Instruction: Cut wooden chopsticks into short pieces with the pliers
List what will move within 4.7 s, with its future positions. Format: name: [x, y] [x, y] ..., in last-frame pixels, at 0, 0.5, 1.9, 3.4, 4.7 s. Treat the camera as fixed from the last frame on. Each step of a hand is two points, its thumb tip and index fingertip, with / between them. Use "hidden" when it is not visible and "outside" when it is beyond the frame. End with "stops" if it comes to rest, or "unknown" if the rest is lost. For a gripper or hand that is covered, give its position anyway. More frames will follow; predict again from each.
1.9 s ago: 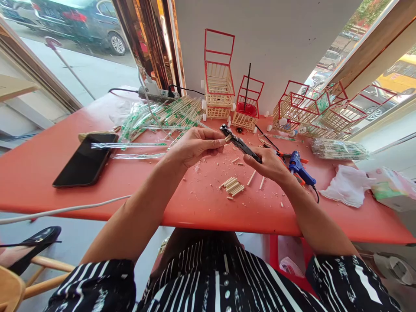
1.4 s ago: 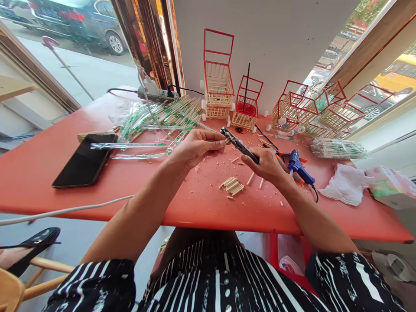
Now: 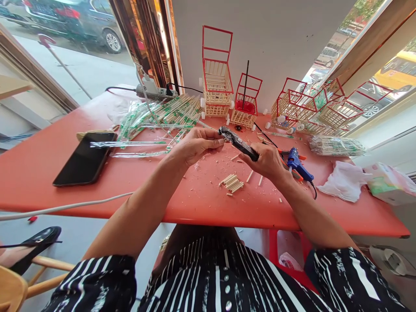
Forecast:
left hand: [231, 146]/[226, 144] [230, 144]/[227, 143] [234, 135]/[219, 144] [229, 138]/[222, 145] [229, 135]/[225, 141]
right hand: [237, 154]/[252, 159] [237, 154]/[252, 159] [241, 150]/[244, 163] [238, 152]/[247, 163] [239, 149]/[248, 163]

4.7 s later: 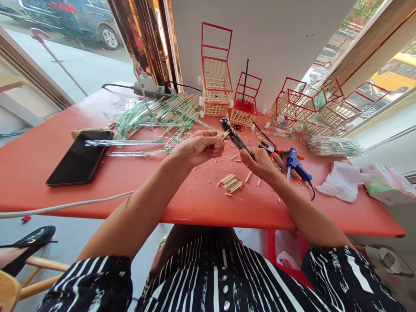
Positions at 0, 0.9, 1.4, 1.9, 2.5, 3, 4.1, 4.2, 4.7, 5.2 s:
black cutting pliers: [236, 138] [241, 134] [247, 127] [235, 137] [243, 132] [251, 130] [254, 126] [255, 126] [247, 128] [251, 126]
short wooden stick piece: [224, 136] [226, 149] [229, 156] [231, 154] [233, 162] [233, 156] [240, 154] stops
left hand: [228, 134]/[224, 140] [235, 146]/[231, 148] [234, 150]/[230, 152] [233, 147]/[228, 149] [238, 158]/[234, 155] [241, 154]/[229, 145] [244, 165]/[235, 148] [244, 165]/[234, 149] [247, 155]/[238, 157] [247, 154]/[240, 156]
right hand: [239, 149]/[247, 163] [247, 140]/[238, 161] [237, 146]/[243, 155] [229, 156]/[238, 154] [232, 156]/[239, 157] [234, 153]/[237, 151] [238, 147]/[244, 152] [238, 147]/[243, 152] stops

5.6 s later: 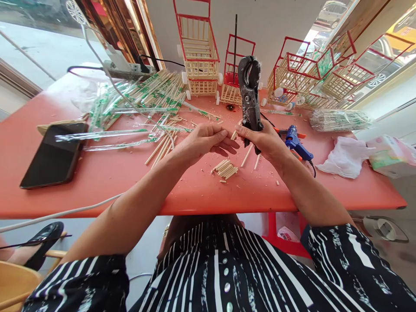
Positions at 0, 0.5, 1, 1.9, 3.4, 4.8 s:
black cutting pliers: [250, 97] [241, 103] [237, 113] [238, 122] [236, 124] [237, 114]
short wooden stick piece: [235, 133] [234, 131] [228, 121] [222, 116] [218, 123] [218, 127]
left hand: [238, 131]/[233, 141] [241, 137]/[230, 134] [233, 129]/[229, 127] [224, 123]/[221, 126] [224, 126]/[215, 129] [222, 130]/[217, 135]
right hand: [229, 126]/[240, 134] [224, 131]/[237, 137] [234, 133]/[240, 138] [238, 142]/[246, 144] [236, 141]/[251, 142] [236, 127]/[244, 141]

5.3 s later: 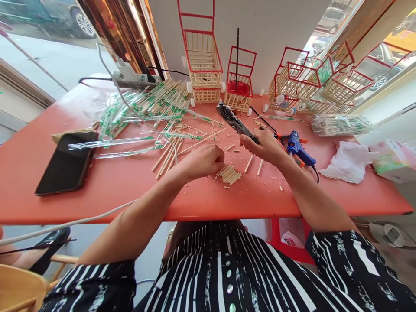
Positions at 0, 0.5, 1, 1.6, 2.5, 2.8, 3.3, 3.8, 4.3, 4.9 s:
black cutting pliers: [237, 124] [240, 121] [238, 123] [255, 107] [253, 108] [238, 120] [247, 114] [230, 130] [239, 117] [241, 117]
long wooden chopstick: [202, 141] [202, 141] [201, 143] [231, 109] [232, 105] [243, 108] [240, 126] [219, 115] [223, 105] [244, 106]
left hand: [220, 165]/[218, 171] [187, 133]/[185, 135] [187, 147]/[187, 147] [225, 138]/[221, 135] [235, 148]/[228, 144] [245, 155]/[238, 151] [244, 149]/[238, 154] [233, 138]/[225, 140] [238, 136]/[233, 142] [244, 148]/[239, 150]
right hand: [237, 134]/[246, 149] [241, 128]/[241, 146] [238, 131]/[239, 147] [245, 124]/[246, 135] [241, 126]/[244, 134] [231, 139]/[239, 142] [232, 135]/[241, 143] [224, 146]/[229, 134] [230, 138]/[232, 138] [228, 140]/[241, 143]

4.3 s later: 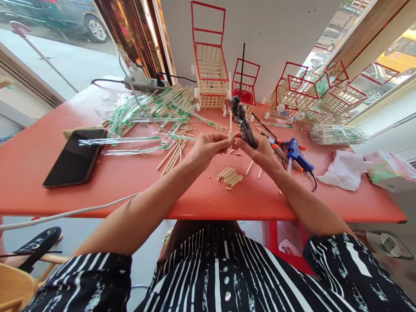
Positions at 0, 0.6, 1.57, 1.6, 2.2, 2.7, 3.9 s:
black cutting pliers: [242, 122] [244, 122] [249, 119] [251, 118] [245, 135] [241, 135] [235, 138]
long wooden chopstick: [231, 110] [248, 111] [242, 110] [239, 103] [246, 95] [246, 102] [239, 112]
left hand: [241, 140]/[235, 145] [246, 152]/[241, 153] [241, 141]/[234, 144] [238, 137]/[231, 141] [235, 134]/[231, 137] [234, 138]/[231, 140] [228, 141]/[225, 142]
right hand: [233, 141]/[235, 142] [231, 143]/[243, 147] [239, 137]/[246, 144] [242, 135]/[248, 143] [243, 145]/[250, 153] [240, 144]/[251, 155] [234, 145]/[238, 157]

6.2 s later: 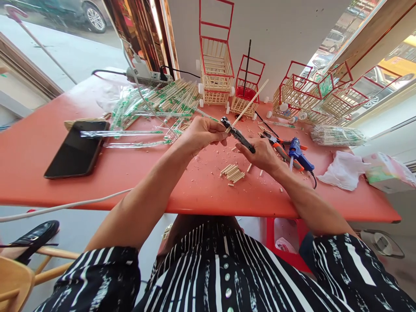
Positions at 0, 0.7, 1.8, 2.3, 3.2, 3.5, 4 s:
black cutting pliers: [238, 135] [236, 134] [252, 119] [255, 120] [250, 121] [253, 119] [261, 116]
long wooden chopstick: [247, 107] [245, 104] [236, 137] stops
left hand: [231, 136]/[230, 137] [229, 135]/[228, 137] [226, 128]/[221, 129] [226, 160]/[225, 160] [220, 162]/[221, 166] [219, 154]/[218, 156] [221, 138]/[221, 139]
right hand: [234, 144]/[240, 154] [231, 143]/[240, 153] [248, 129]/[254, 146] [252, 125]/[252, 145] [247, 129]/[250, 146] [251, 127]/[251, 145] [258, 122]/[253, 141]

